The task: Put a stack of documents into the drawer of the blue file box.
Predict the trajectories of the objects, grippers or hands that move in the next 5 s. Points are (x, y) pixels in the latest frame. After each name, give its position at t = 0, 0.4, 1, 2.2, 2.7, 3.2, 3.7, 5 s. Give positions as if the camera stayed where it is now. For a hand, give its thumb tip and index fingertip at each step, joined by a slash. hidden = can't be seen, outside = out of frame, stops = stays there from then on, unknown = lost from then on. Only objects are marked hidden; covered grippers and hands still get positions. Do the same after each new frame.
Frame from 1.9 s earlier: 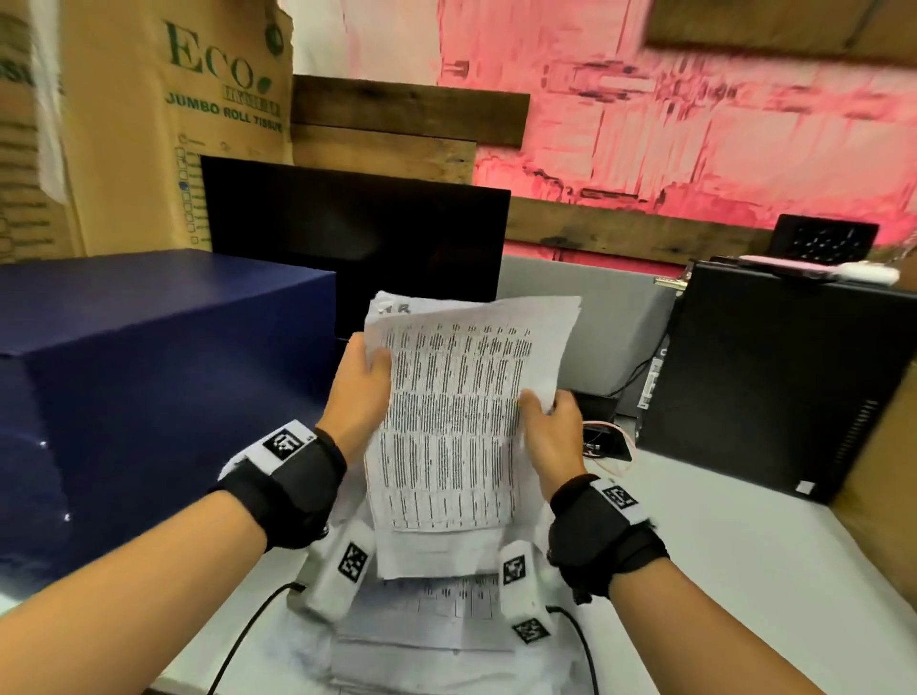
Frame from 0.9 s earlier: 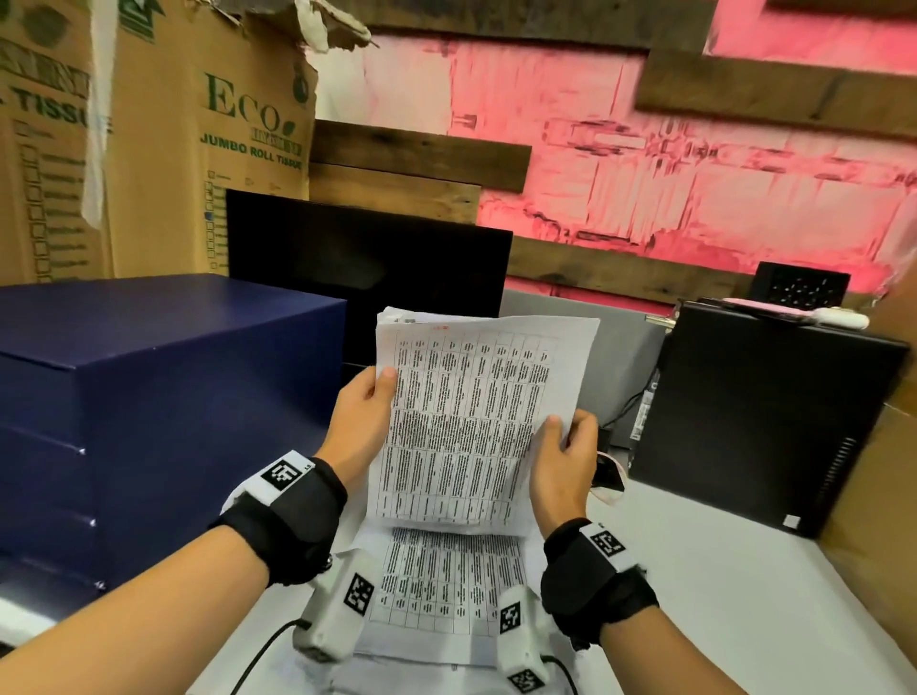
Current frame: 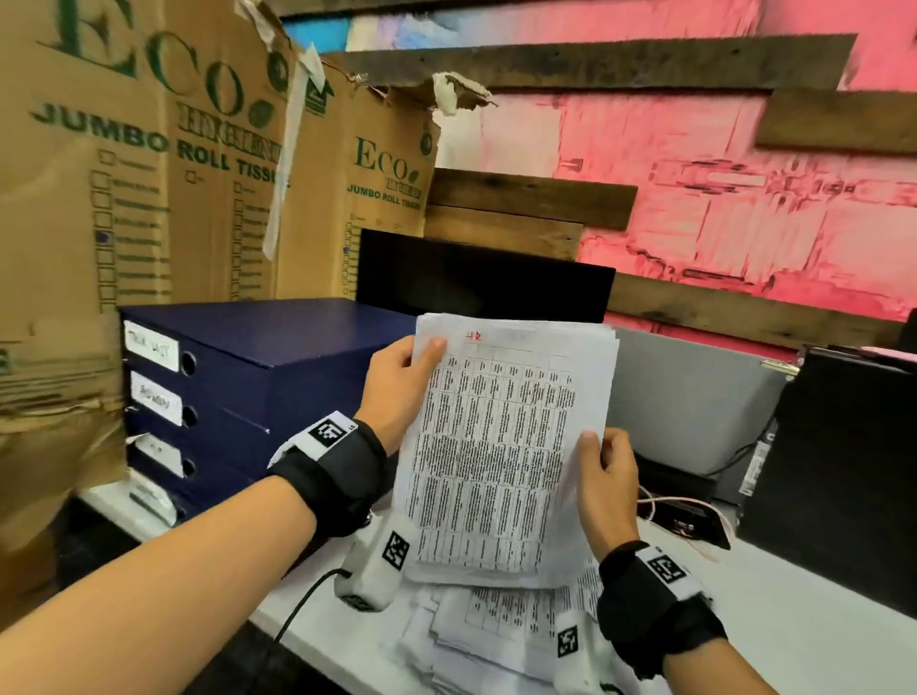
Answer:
paper stack marked HR in red: (502, 451) (363, 441) (344, 474) (217, 431) outside outside (36, 526) (49, 534)
blue drawer labeled HR: (198, 473) (187, 472) (178, 472) outside outside outside outside (36, 579)
left hand: (437, 338)/(445, 354) (285, 292)/(288, 334) (122, 477)/(160, 463) outside outside outside outside outside
right hand: (584, 427)/(578, 442) (456, 407)/(447, 424) (430, 419)/(422, 426) (322, 371)/(318, 381) (121, 408)/(139, 399) (104, 542)/(119, 540) (172, 485)/(185, 517) (34, 496)/(62, 533)

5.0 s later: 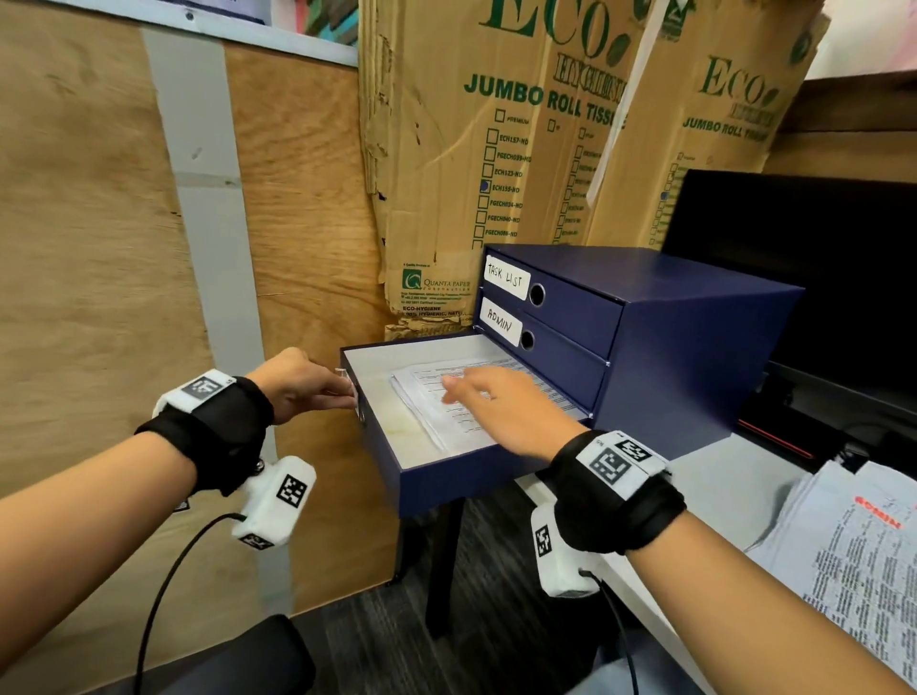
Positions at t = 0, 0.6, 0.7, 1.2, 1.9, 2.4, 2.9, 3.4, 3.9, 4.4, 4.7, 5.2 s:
blue drawer labeled HR: (437, 430) (524, 391) stops
paper stack marked ADMIN in red: (860, 573) (860, 573) (860, 573) (860, 573) (860, 573) (905, 596) (908, 597) (904, 596) (898, 599) (901, 597) (908, 593) (914, 591)
left hand: (353, 389)/(352, 385) (500, 405)/(499, 364) (504, 403)/(501, 364) (721, 380)/(754, 326) (824, 465)/(851, 465) (821, 488)/(831, 460) (823, 476)/(845, 486) (823, 498)/(817, 458) (819, 494)/(815, 457) (826, 493)/(840, 477) (849, 494)/(846, 495) (849, 489)/(826, 497)
right hand: (451, 372)/(453, 404) (583, 356)/(569, 356) (600, 361)/(583, 360) (841, 404)/(813, 404) outside (910, 557)/(910, 529) outside (846, 517)/(862, 530) (846, 519)/(843, 526) (846, 527)/(842, 530) (840, 514)/(849, 544) (865, 511)/(864, 522)

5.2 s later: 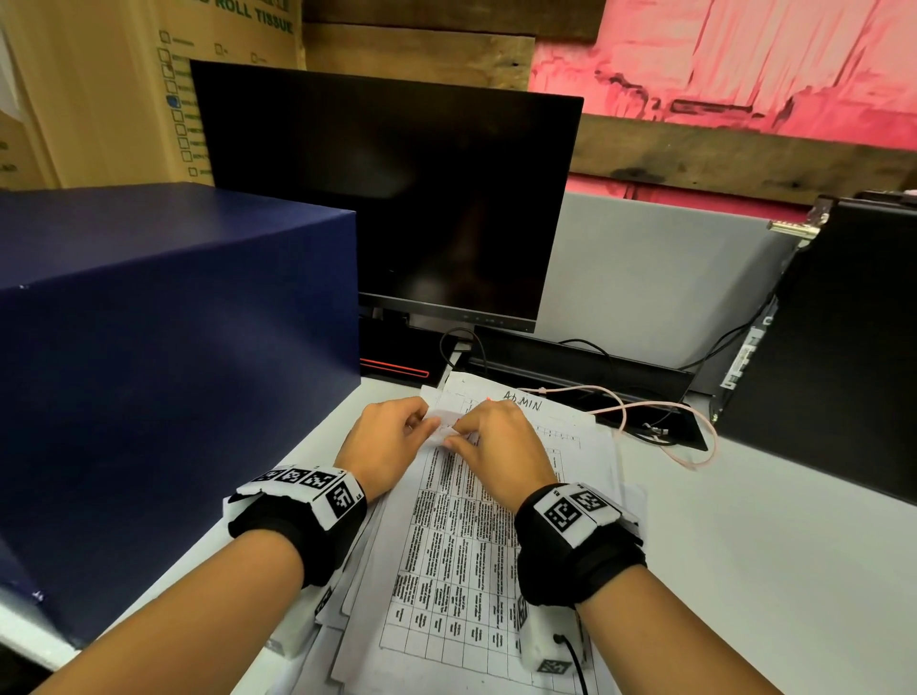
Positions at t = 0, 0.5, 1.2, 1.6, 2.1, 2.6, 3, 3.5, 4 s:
paper stack marked ADMIN in red: (456, 542) (455, 543) (455, 543) (456, 544) (457, 542) (475, 528) (482, 477) (497, 339) (487, 412)
left hand: (435, 414)/(417, 435) (455, 423)/(448, 445) (430, 438)/(428, 408) (435, 444)/(437, 425) (431, 443)/(431, 448) (436, 444)/(456, 437) (422, 397)/(431, 384) (390, 303)/(388, 267) (388, 346)/(399, 335)
right hand: (445, 435)/(449, 442) (458, 453)/(456, 455) (480, 463)/(449, 463) (478, 463)/(448, 458) (471, 439)/(471, 441) (501, 404)/(503, 386) (497, 352)/(521, 301) (593, 310)/(598, 286) (597, 361)/(611, 347)

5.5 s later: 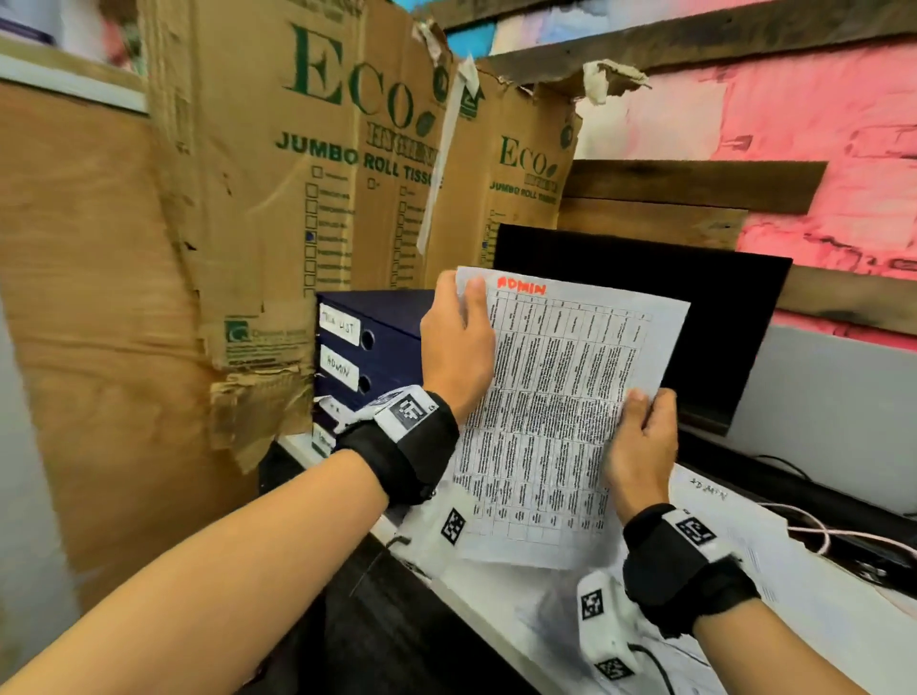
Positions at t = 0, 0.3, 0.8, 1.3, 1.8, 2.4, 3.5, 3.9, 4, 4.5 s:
paper stack marked ADMIN in red: (552, 418) (494, 435) (503, 427) (400, 330) (309, 333) (198, 416) (284, 399) (307, 394) stops
blue drawer labeled ADMIN: (365, 384) (365, 384) (368, 386) (244, 417) (279, 454) (279, 454) (279, 454) (279, 454) (279, 454) (271, 441)
left hand: (474, 274)/(478, 303) (374, 335)/(385, 353) (356, 418)/(371, 390) (172, 438)/(195, 437) (148, 420)/(175, 411) (24, 402)/(73, 392) (219, 365)/(202, 367) (247, 403)/(226, 393) (250, 404)/(226, 395) (157, 362)/(144, 353)
right hand: (640, 389)/(628, 404) (593, 384)/(579, 392) (589, 379)/(575, 388) (488, 291)/(478, 303) (428, 301)/(426, 303) (334, 401)/(331, 408) (319, 408)/(348, 436) (230, 419)/(239, 463) (197, 434)/(242, 483) (263, 437)/(269, 437)

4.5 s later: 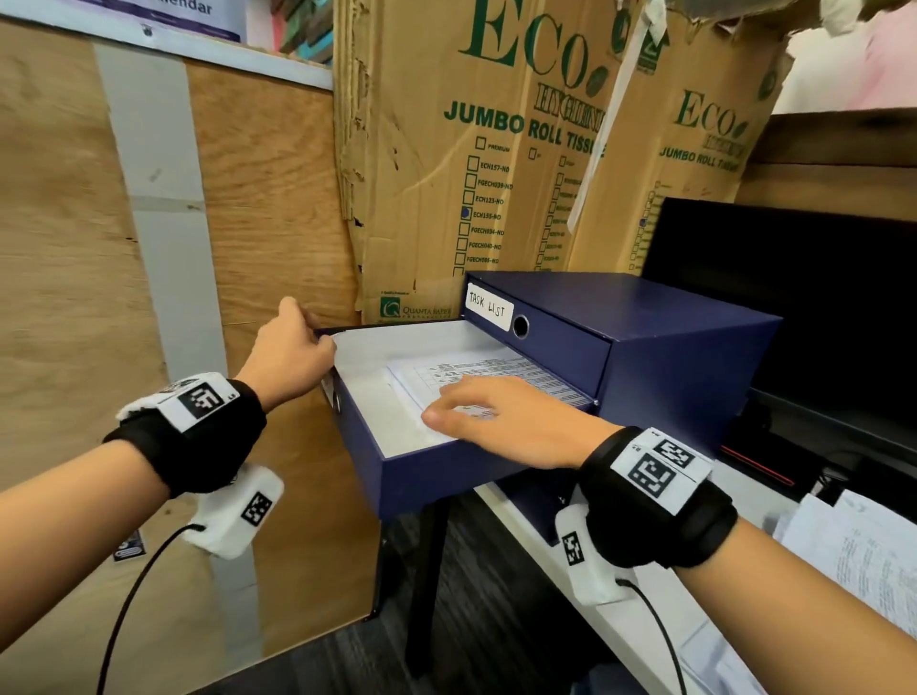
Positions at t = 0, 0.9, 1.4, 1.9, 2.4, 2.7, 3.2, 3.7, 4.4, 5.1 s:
blue drawer labeled ADMIN: (423, 423) (519, 375) (510, 375) stops
paper stack marked ADMIN in black: (867, 559) (867, 559) (867, 559) (867, 559) (867, 559) (867, 559) outside outside outside outside
left hand: (325, 333)/(315, 324) (494, 366)/(476, 335) (644, 331)/(625, 264) (848, 462)/(885, 448) (834, 518)/(831, 505) (846, 537)/(837, 534) (812, 529)/(852, 536) (838, 546)/(846, 501) (831, 534)/(862, 510) (835, 543)/(840, 550)
right hand: (428, 424)/(425, 420) (557, 429)/(592, 284) (721, 394)/(744, 338) outside (877, 577)/(892, 536) (881, 584)/(907, 531) outside outside (894, 581)/(912, 596) outside/(909, 556)

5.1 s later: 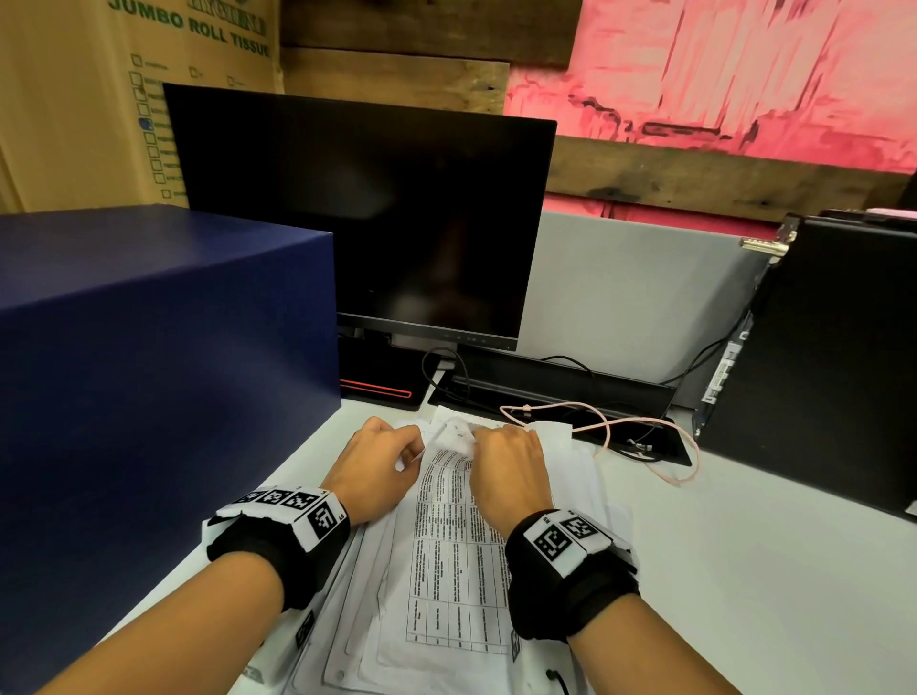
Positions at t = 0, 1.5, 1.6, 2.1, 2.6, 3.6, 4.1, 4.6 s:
paper stack marked ADMIN in black: (458, 552) (455, 554) (456, 555) (461, 544) (482, 500) (487, 526) (467, 565) hidden
left hand: (419, 456)/(420, 463) (443, 443)/(432, 471) (446, 439)/(440, 470) (434, 462)/(426, 472) (407, 370)/(423, 361) (386, 379)/(409, 375) (367, 272)/(394, 285) outside
right hand: (484, 449)/(470, 437) (484, 450)/(469, 438) (483, 448)/(472, 440) (476, 437)/(508, 397) (555, 421)/(553, 417) (599, 406)/(578, 429) (589, 388)/(575, 387) (357, 343)/(331, 358)

